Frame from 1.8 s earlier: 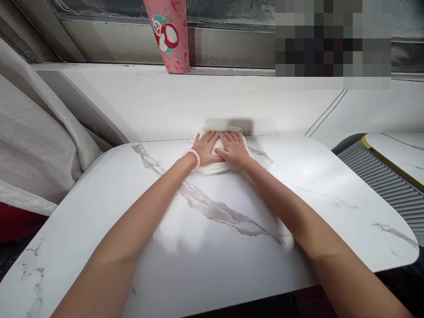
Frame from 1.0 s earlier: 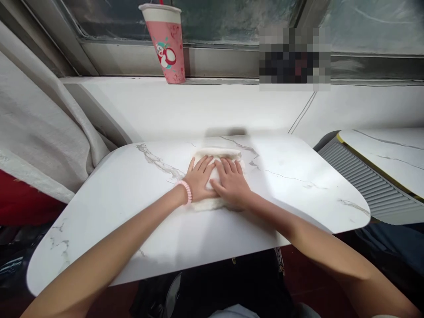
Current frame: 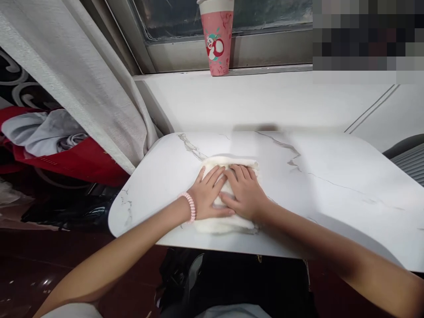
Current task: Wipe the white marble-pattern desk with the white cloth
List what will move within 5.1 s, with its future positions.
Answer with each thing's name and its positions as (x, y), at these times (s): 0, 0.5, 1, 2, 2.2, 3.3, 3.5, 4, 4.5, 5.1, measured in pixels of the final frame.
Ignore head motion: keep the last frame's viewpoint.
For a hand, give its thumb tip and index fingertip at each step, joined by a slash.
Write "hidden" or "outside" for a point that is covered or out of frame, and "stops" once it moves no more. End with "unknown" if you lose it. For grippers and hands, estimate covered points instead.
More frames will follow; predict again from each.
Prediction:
white cloth: (227, 195) (222, 154) (215, 144) (182, 203) (175, 205) (182, 143) (176, 143) (162, 166) (146, 210) (178, 146)
left hand: (235, 215)/(229, 176) (227, 163)/(226, 142) (218, 147)/(218, 132) (188, 217)/(188, 177) (180, 221)/(180, 180) (178, 136)/(185, 134) (169, 138)/(176, 135) (157, 156)/(163, 156) (137, 197)/(147, 185) (175, 137)/(178, 136)
right hand: (221, 193)/(222, 176) (219, 153)/(221, 143) (212, 140)/(213, 132) (179, 199)/(180, 179) (171, 202)/(173, 181) (178, 138)/(181, 130) (170, 138)/(173, 133) (154, 162)/(160, 150) (133, 205)/(141, 180) (175, 143)/(176, 132)

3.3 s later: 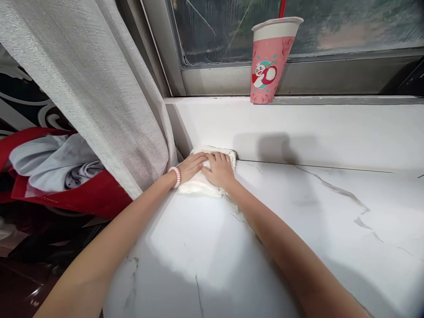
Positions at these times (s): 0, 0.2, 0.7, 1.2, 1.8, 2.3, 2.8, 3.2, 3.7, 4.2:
white cloth: (206, 171) (198, 170) (183, 203) (160, 281) (201, 175) (211, 194) outside (246, 209) (259, 176) (269, 217)
left hand: (203, 164)/(209, 160) (192, 165)/(199, 160) (178, 191)/(184, 187) (150, 257)/(165, 234) (200, 165)/(202, 162) (208, 181)/(210, 175) (223, 306)/(222, 266) (242, 196)/(242, 185) (254, 165)/(256, 162) (267, 204)/(265, 192)
right hand: (203, 166)/(206, 157) (194, 166)/(197, 159) (175, 200)/(182, 183) (145, 279)/(158, 232) (199, 172)/(201, 158) (208, 191)/(210, 172) outside/(222, 271) (246, 209)/(244, 186) (258, 172)/(257, 159) (273, 217)/(266, 193)

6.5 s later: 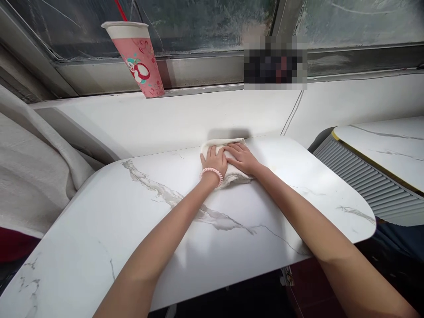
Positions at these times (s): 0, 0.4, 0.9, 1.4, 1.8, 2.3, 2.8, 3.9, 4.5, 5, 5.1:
white cloth: (227, 163) (250, 199) (273, 215) (269, 182) (262, 151) (271, 160) (339, 215) (282, 152) (276, 147) (303, 171) (312, 183)
left hand: (223, 154)/(223, 150) (247, 190)/(242, 176) (297, 232)/(267, 188) (289, 189)/(268, 163) (274, 155)/(263, 139) (291, 164)/(274, 146) (385, 234)/(334, 187) (293, 153)/(281, 138) (289, 148)/(276, 134) (324, 175)/(302, 153) (337, 190)/(310, 163)
right hand: (226, 158)/(222, 149) (251, 194)/(241, 175) (274, 208)/(262, 187) (270, 177)/(262, 161) (264, 145)/(259, 137) (275, 156)/(270, 145) (344, 213)/(333, 185) (282, 146)/(276, 138) (277, 141)/(270, 134) (304, 165)/(296, 153) (314, 177)/(304, 162)

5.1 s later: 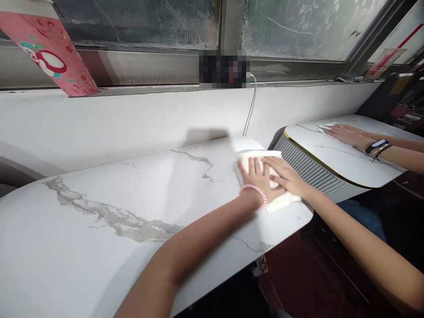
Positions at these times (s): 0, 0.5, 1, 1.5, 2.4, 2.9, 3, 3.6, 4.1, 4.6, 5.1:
white cloth: (268, 180) (271, 213) (239, 175) (212, 156) (199, 251) (179, 207) (175, 197) (147, 170) (146, 191) (122, 299) (48, 308)
left hand: (286, 184)/(265, 162) (294, 227)/(268, 189) (252, 181)/(240, 160) (220, 158)/(213, 143) (220, 262)/(206, 215) (185, 219)/(181, 186) (179, 207)/(177, 177) (152, 176)/(152, 156) (153, 200)/(149, 175) (141, 306)/(132, 248) outside/(63, 262)
right hand: (268, 174)/(261, 161) (270, 209)/(260, 188) (238, 170)/(234, 159) (212, 151)/(208, 143) (201, 242)/(196, 213) (175, 201)/(176, 183) (171, 191)/(172, 175) (143, 165)/(146, 155) (142, 187)/(143, 172) (117, 296)/(119, 248) outside/(48, 262)

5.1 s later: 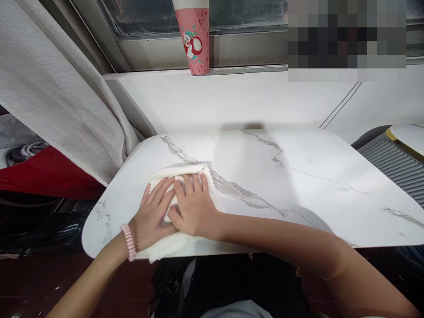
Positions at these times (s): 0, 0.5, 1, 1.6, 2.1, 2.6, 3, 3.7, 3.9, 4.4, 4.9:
white cloth: (176, 208) (187, 157) (173, 148) (150, 168) (124, 240) (160, 180) (193, 144) (191, 196) (201, 220) (229, 201) (235, 147)
left hand: (179, 219)/(182, 187) (191, 163)/(195, 146) (174, 149)/(175, 138) (150, 173)/(153, 155) (124, 250)/(121, 216) (162, 185)/(162, 165) (196, 145)/(196, 134) (199, 200)/(194, 179) (210, 223)/(205, 194) (244, 209)/(235, 179) (240, 149)/(238, 135)
right hand: (171, 208)/(176, 183) (186, 152)/(191, 143) (169, 142)/(174, 136) (146, 163)/(149, 152) (113, 241)/(117, 211) (155, 177)/(157, 164) (193, 138)/(191, 132) (196, 190)/(188, 177) (206, 212)/(197, 193) (235, 195)/(228, 178) (237, 142)/(233, 135)

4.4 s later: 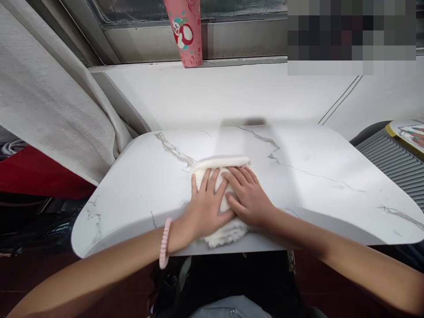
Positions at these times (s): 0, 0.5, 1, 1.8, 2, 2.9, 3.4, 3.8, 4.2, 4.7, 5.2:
white cloth: (222, 200) (231, 143) (251, 143) (285, 217) (299, 217) (277, 145) (308, 158) (346, 204) (371, 215) (360, 183) (325, 150)
left hand: (237, 208)/(229, 177) (235, 146)/(234, 131) (258, 146)/(255, 133) (308, 229)/(288, 190) (326, 233)/(304, 192) (290, 145)/(281, 132) (328, 160)/(313, 144) (372, 214)/(349, 182) (418, 233)/(378, 191) (402, 186)/(373, 163) (345, 150)/(331, 137)
right hand: (228, 193)/(221, 176) (233, 138)/(228, 131) (255, 139)/(251, 131) (292, 212)/(281, 187) (309, 213)/(298, 188) (281, 139)/(274, 132) (316, 150)/(305, 141) (352, 194)/(337, 178) (378, 206)/(360, 187) (370, 173)/(355, 162) (332, 142)/(321, 135)

